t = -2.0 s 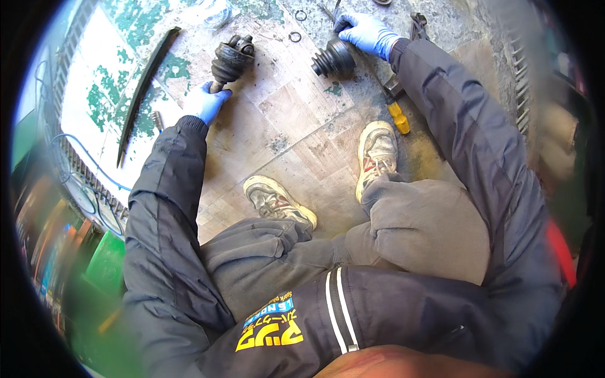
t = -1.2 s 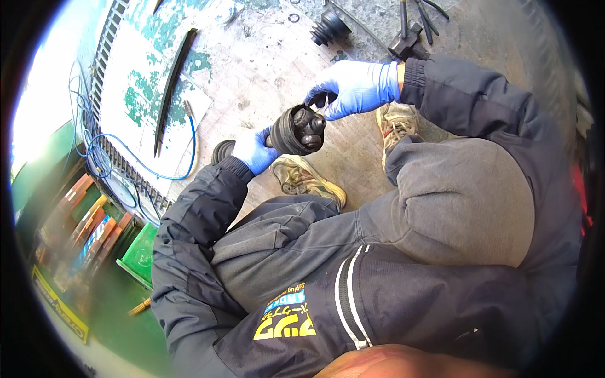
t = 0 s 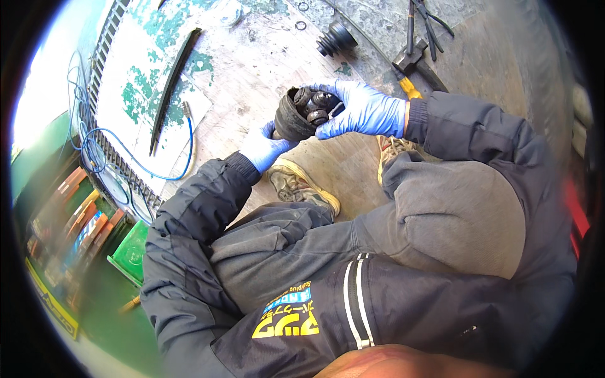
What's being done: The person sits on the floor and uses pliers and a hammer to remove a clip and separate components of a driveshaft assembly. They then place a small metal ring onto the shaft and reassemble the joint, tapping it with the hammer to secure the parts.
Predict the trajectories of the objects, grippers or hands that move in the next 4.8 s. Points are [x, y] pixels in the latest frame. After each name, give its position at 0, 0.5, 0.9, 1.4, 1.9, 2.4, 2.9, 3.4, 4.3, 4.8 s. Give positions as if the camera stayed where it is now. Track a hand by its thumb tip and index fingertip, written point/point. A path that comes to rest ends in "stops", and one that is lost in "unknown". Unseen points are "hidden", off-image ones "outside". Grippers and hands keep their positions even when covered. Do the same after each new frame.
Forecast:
driveshaft with rubber boots and tripod joint: [288, 121] [288, 108] [282, 114] [282, 111] [285, 107] [279, 105] [276, 108] [258, 129] [257, 116] [257, 108]
sledge hammer with dark handle: [423, 68] [423, 68] [423, 68] [423, 68] [423, 68] [423, 68] [426, 74] [431, 77] [436, 87] [286, 137]
left hand: [295, 139]/[292, 124] [297, 127]/[292, 116] [286, 105]/[299, 83] [298, 102]/[307, 82] [301, 104]/[303, 87] [300, 91]/[298, 86] [294, 106]/[293, 99] [270, 139]/[284, 114] [277, 105]/[275, 97] [271, 94]/[271, 92]
right hand: [318, 136]/[302, 93] [314, 124]/[299, 73] [313, 121]/[301, 77] [318, 107]/[307, 62] [323, 101]/[316, 78] [403, 95]/[400, 78] [429, 94]/[437, 70] [433, 91]/[441, 73] [432, 99]/[433, 88] [333, 157]/[319, 125]

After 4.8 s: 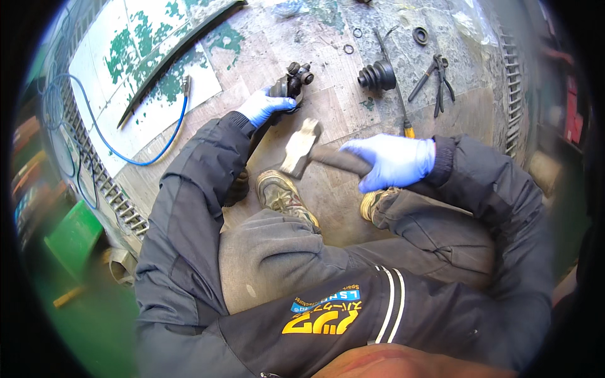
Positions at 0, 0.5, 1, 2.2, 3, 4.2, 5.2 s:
driveshaft with rubber boots and tripod joint: [272, 112] [291, 101] [270, 111] [190, 175] [219, 127] [255, 105] [314, 103]
sledge hammer with dark handle: [340, 159] [355, 129] [369, 129] hidden hidden [343, 146] [343, 146]
left hand: [295, 102]/[290, 99] [313, 108]/[289, 97] [287, 81]/[291, 89] [246, 177]/[238, 165] [247, 119]/[237, 95] [251, 122]/[267, 67] [307, 122]/[291, 121]
right hand: [367, 186]/[351, 151] [364, 161]/[351, 139] [382, 151]/[380, 126] [229, 255]/[135, 122] [233, 177]/[211, 74] [259, 148]/[236, 89] [367, 109]/[362, 89]

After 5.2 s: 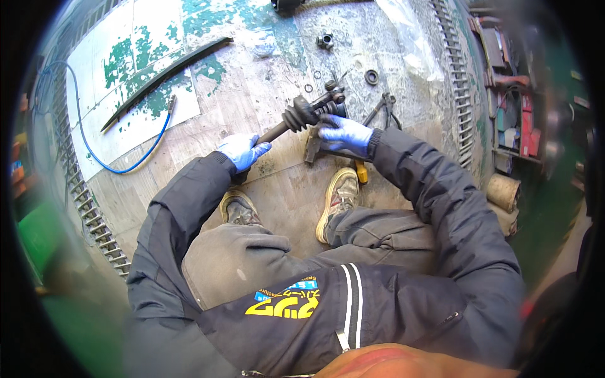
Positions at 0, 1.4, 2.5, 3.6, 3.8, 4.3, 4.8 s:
driveshaft with rubber boots and tripod joint: [276, 131] [248, 137] [251, 133] [237, 140] [227, 141] [213, 156] [213, 160]
sledge hammer with dark handle: [331, 151] [300, 175] [274, 165] [306, 116] [324, 112] [314, 152] [323, 152]
left hand: [270, 147]/[256, 147] [238, 167]/[235, 167] [241, 146]/[242, 152] [240, 160]/[237, 160] [231, 161]/[227, 159] [213, 173]/[210, 168] [215, 173]/[207, 169]
right hand: [320, 136]/[318, 122] [322, 192]/[329, 165] [299, 183]/[309, 158] [309, 142]/[326, 130] [325, 130]/[341, 126] [322, 169]/[338, 157] [333, 164]/[342, 153]

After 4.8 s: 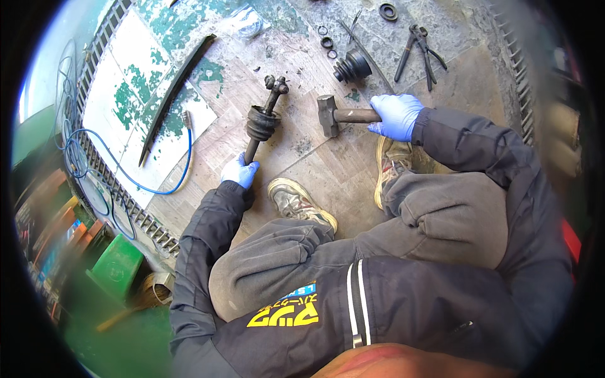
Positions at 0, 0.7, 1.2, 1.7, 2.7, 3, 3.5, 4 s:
driveshaft with rubber boots and tripod joint: [251, 151] [258, 159] [260, 160] [260, 156] [282, 177] [288, 177] [292, 175] [292, 173]
sledge hammer with dark handle: [357, 115] [358, 120] [354, 121] [356, 119] [342, 124] stops
left hand: [256, 164]/[248, 161] [265, 169]/[265, 167] [268, 175]/[272, 170] [271, 168]/[270, 166] [294, 182]/[291, 171] [298, 182]/[294, 166] stops
right hand: [372, 128]/[380, 111] [378, 134]/[383, 121] [371, 131]/[377, 120] [374, 132]/[377, 118] [348, 155]/[333, 134] [350, 154]/[337, 136] [353, 152]/[341, 135] [353, 148]/[344, 133]

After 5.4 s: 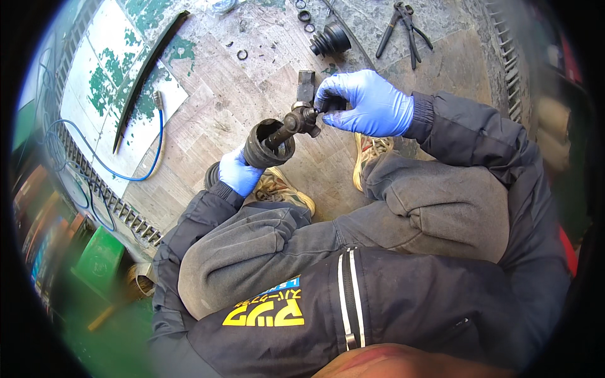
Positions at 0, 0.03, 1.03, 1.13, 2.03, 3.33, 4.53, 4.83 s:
driveshaft with rubber boots and tripod joint: hidden hidden [252, 119] [252, 117] [237, 135] [201, 116] [230, 117] [232, 119]
right hand: [328, 118]/[322, 105] [328, 118]/[322, 105] [350, 110]/[348, 100] [350, 110]/[348, 100] [328, 106]/[316, 86] [168, 135]/[169, 101] [204, 149]/[208, 111] [211, 145]/[214, 116]

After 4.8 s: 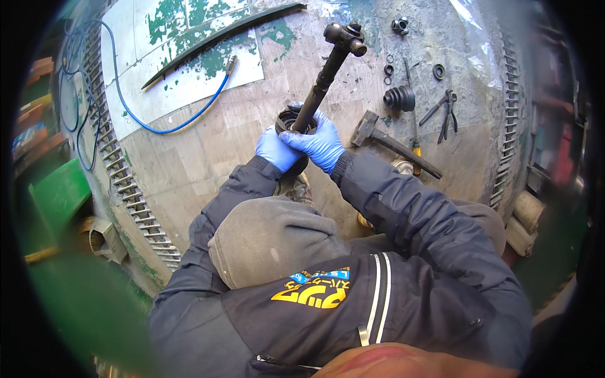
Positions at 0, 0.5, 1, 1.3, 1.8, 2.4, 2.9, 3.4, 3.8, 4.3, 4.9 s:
driveshaft with rubber boots and tripod joint: [302, 121] [332, 117] [309, 115] [299, 131] [284, 123] [166, 104] [321, 34] outside outside outside outside
sledge hammer with dark handle: [389, 144] [389, 144] [389, 144] [389, 144] [389, 144] [379, 136] [418, 116] [476, 100] [410, 107] [479, 63] [392, 91]
left hand: [305, 141]/[302, 129] [308, 151]/[302, 131] [272, 132]/[311, 125] [269, 126]/[286, 120] [255, 111]/[253, 112] [37, 106]/[98, 60] [385, 44]/[374, 29] outside outside outside outside
right hand: [283, 134]/[290, 110] [330, 102]/[326, 102] [301, 104]/[301, 109] [296, 138]/[293, 127] [379, 197]/[380, 175] [382, 155]/[386, 133] [416, 134]/[421, 119] [439, 134]/[444, 117] [390, 148]/[399, 134] [483, 94]/[463, 98] [388, 117]/[387, 122]

